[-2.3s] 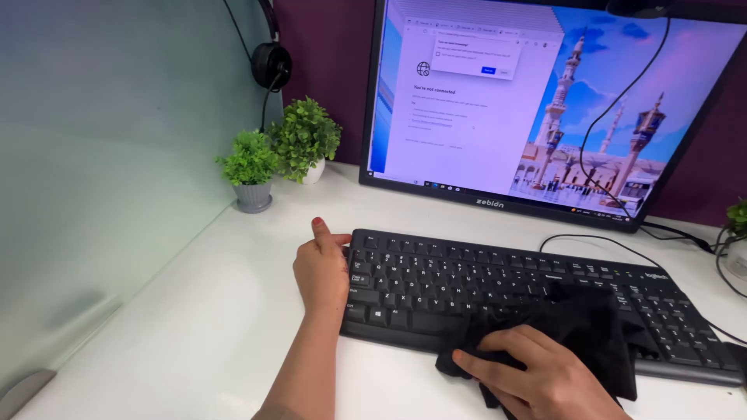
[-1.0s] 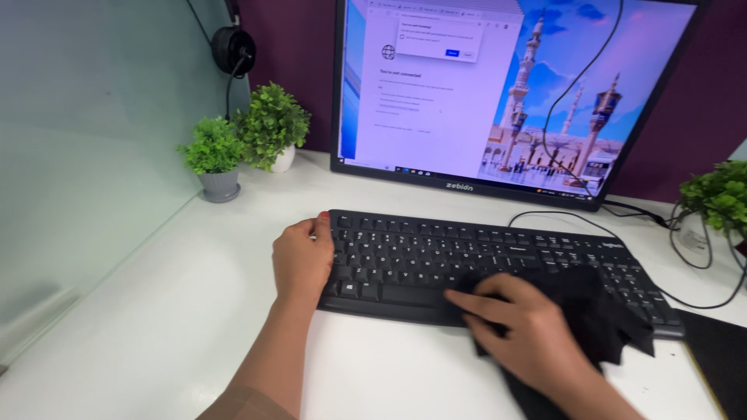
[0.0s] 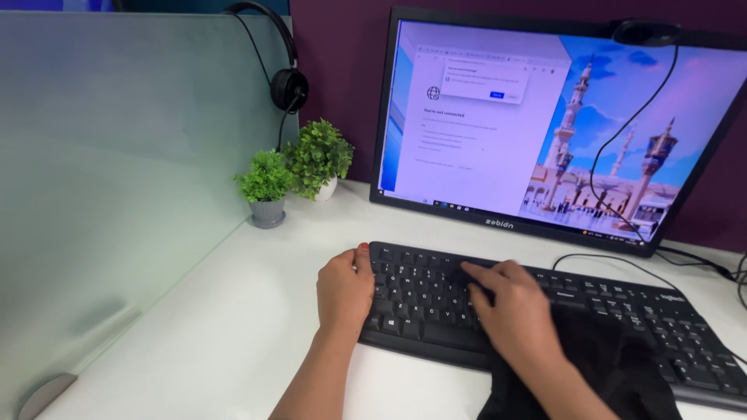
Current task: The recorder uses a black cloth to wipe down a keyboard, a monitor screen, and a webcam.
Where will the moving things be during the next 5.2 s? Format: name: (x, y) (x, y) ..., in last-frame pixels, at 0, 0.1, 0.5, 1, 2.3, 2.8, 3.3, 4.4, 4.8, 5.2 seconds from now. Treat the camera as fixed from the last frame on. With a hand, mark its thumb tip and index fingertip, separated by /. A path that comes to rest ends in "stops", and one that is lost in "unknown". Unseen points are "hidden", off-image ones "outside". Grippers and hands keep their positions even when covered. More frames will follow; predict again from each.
black cloth: (589, 362) (590, 363) (579, 362) (560, 368) (619, 408) outside outside (655, 354) (671, 348) (665, 375)
black keyboard: (543, 321) (543, 321) (543, 321) (543, 321) (543, 321) (543, 321) (543, 321) (543, 321) (543, 321) (524, 332)
left hand: (363, 245)/(367, 263) (361, 245)/(366, 261) (365, 244)/(366, 259) (362, 244)/(365, 261) (368, 259)/(360, 254) (388, 277)/(375, 271) (477, 336)/(466, 299) (475, 318)/(458, 283) (446, 246)/(420, 262) (428, 240)/(403, 257)
right hand: (473, 286)/(468, 263) (504, 282)/(497, 259) (458, 290)/(455, 267) (535, 284)/(536, 267) (604, 316)/(602, 293) (461, 373)/(441, 348) (576, 399)/(558, 365) (640, 330)/(637, 289) (700, 312)/(698, 315) (682, 332)/(676, 334)

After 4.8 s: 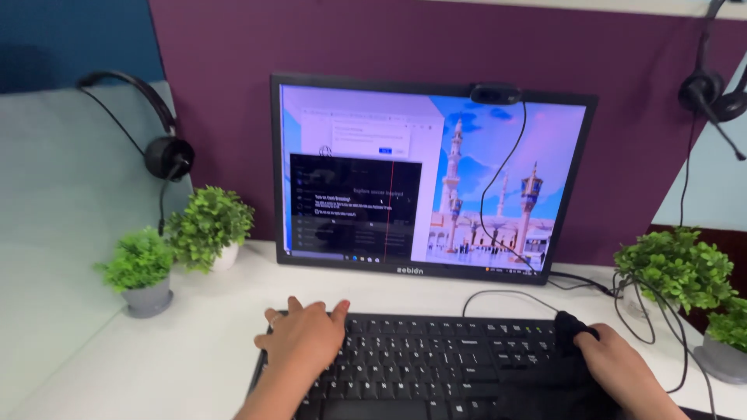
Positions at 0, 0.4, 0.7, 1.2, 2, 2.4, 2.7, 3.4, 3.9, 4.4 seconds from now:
black cloth: (566, 373) (561, 403) (581, 392) (460, 247) (445, 238) (508, 228) (548, 191) (529, 185) (496, 180) (495, 152)
black webcam: (496, 93) (496, 93) (496, 93) (496, 93) (496, 93) (496, 93) (496, 93) (496, 93) (498, 101) (514, 70)
black keyboard: (432, 373) (424, 384) (418, 390) (442, 347) stops
left hand: (342, 304)/(322, 322) (324, 300)/(304, 319) (320, 310)/(288, 331) (426, 199)/(429, 201) (454, 154)/(452, 157) (417, 138)/(415, 103) (420, 138)/(407, 91) (475, 98)/(453, 100) (480, 88)/(472, 99) (478, 90)/(462, 102)
right hand: (582, 335)/(584, 337) (568, 358)/(567, 359) (576, 328)/(575, 331) (471, 179)/(470, 178) (457, 184)/(475, 150) (532, 160)/(531, 131) (557, 134)/(546, 101) (544, 116)/(555, 78) (507, 82)/(506, 97) (539, 68)/(547, 66)

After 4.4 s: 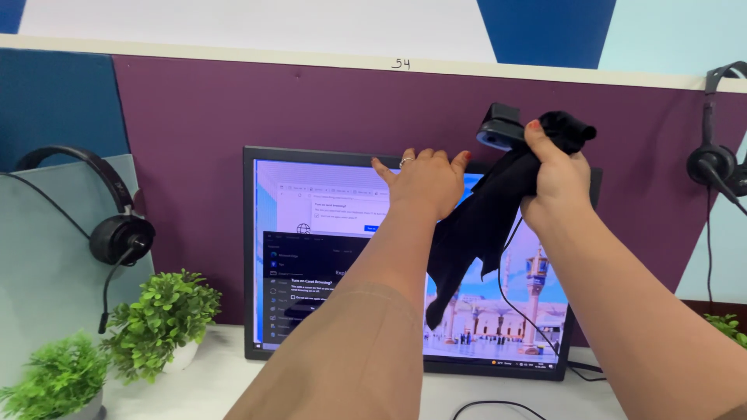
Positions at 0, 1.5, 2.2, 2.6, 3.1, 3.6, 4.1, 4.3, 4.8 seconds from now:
black cloth: (484, 222) outside outside outside outside outside outside outside outside
black webcam: (502, 131) (524, 322) (510, 330) (505, 331) (505, 383) (523, 322) (506, 322) (497, 335) (491, 339)
left hand: (461, 151)/(443, 162) (490, 281)/(489, 281) (474, 312)/(472, 305) (467, 322)/(475, 319) (481, 354)/(497, 350) (487, 311)/(493, 312) (479, 298)/(458, 305) (483, 303)/(481, 314) (433, 294)/(492, 308)
right hand: (531, 127)/(540, 124) (562, 334)/(562, 298) (525, 394)/(530, 370) (528, 419)/(522, 389) (550, 418)/(543, 385) (545, 383)/(554, 367) (518, 376)/(519, 348) (563, 354)/(566, 329) (494, 390)/(494, 366)

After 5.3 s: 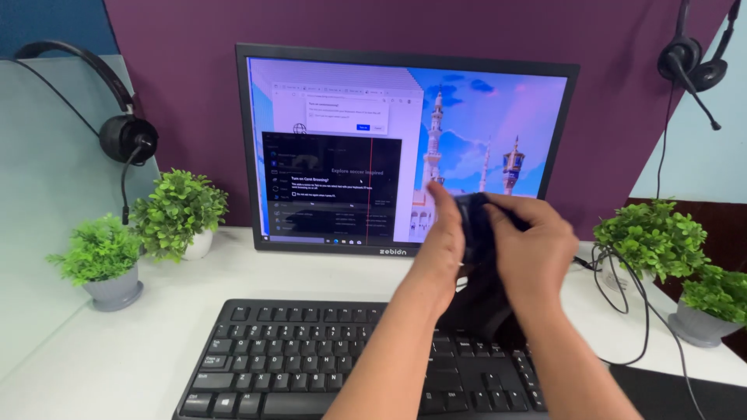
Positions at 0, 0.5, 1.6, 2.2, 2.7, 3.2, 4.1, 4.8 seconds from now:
black cloth: (484, 297) (498, 302) (488, 322) (478, 314) (473, 302) (474, 307) (482, 285) (474, 294)
black webcam: (472, 219) (467, 220) (463, 225) (466, 238) (485, 197) (484, 199) (472, 213) (458, 207)
left hand: (428, 186)/(483, 208) (492, 218)/(484, 257) (471, 215)/(489, 259) (457, 215)/(466, 216) (452, 189)/(460, 190) (449, 194)/(456, 196) (444, 191)/(448, 201) (428, 189)/(443, 202)
right hand: (488, 207)/(490, 189) (493, 212)/(485, 196) (474, 231)/(476, 219) (489, 234)/(493, 219) (491, 219)/(498, 206) (484, 220)/(489, 210) (500, 235)/(496, 217) (501, 235)/(493, 218)

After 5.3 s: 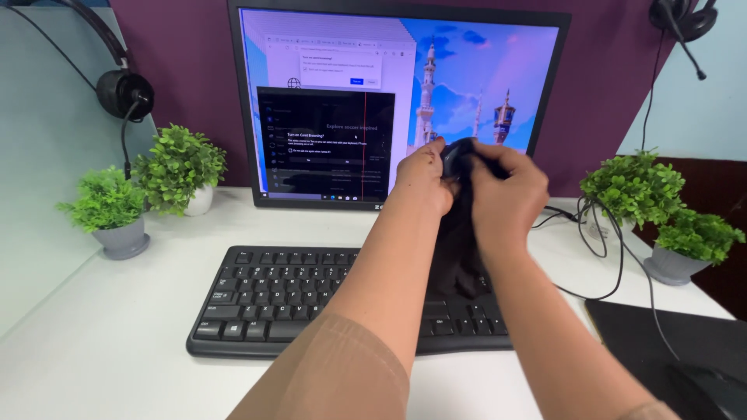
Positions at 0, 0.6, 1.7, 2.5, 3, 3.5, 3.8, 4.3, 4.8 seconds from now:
black cloth: (458, 239) (451, 251) (466, 226) (459, 251) (457, 240) (453, 239) (465, 232) (468, 224) (499, 213)
black webcam: (456, 155) (435, 172) (438, 155) (441, 169) (451, 177) (452, 166) (469, 162) (470, 137) (468, 95)
left hand: (442, 137)/(445, 140) (409, 144)/(441, 148) (455, 167)/(461, 164) (454, 181)/(457, 185) (434, 158)/(441, 156) (439, 154)/(445, 153) (447, 153)/(450, 155) (450, 129)/(452, 132) (453, 82)/(452, 85)
right hand: (477, 160)/(482, 146) (451, 167)/(457, 153) (469, 138)/(472, 125) (455, 166)/(456, 155) (475, 154)/(482, 144) (478, 148)/(483, 136) (492, 154)/(497, 142) (488, 146)/(492, 133) (471, 111)/(477, 68)

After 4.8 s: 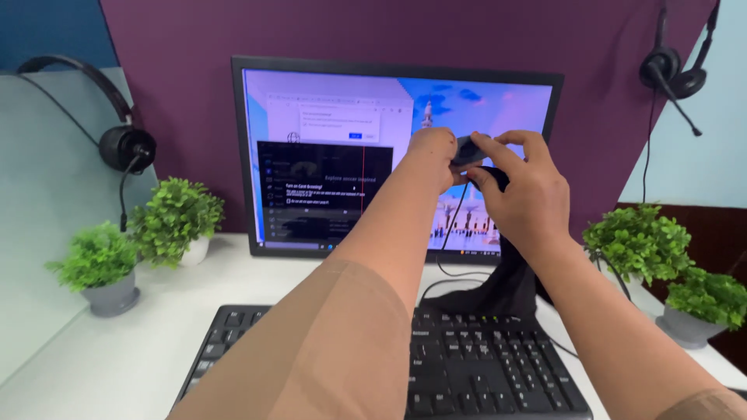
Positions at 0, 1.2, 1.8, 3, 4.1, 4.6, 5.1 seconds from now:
black cloth: (504, 280) (489, 205) (503, 194) (504, 197) (507, 176) (477, 163) (501, 165)
black webcam: (469, 152) (423, 211) (421, 208) (417, 216) (414, 214) (419, 213) (418, 193)
left hand: (454, 135)/(453, 137) (407, 190)/(418, 193) (409, 188)/(417, 191) (404, 197)/(413, 200) (403, 194)/(411, 198) (407, 191)/(416, 196) (407, 174)/(419, 179)
right hand: (472, 173)/(478, 134) (503, 130)/(492, 120) (532, 103)/(522, 88) (530, 115)/(522, 107) (528, 87)/(515, 77) (455, 74)/(444, 63) (484, 71)/(473, 57)

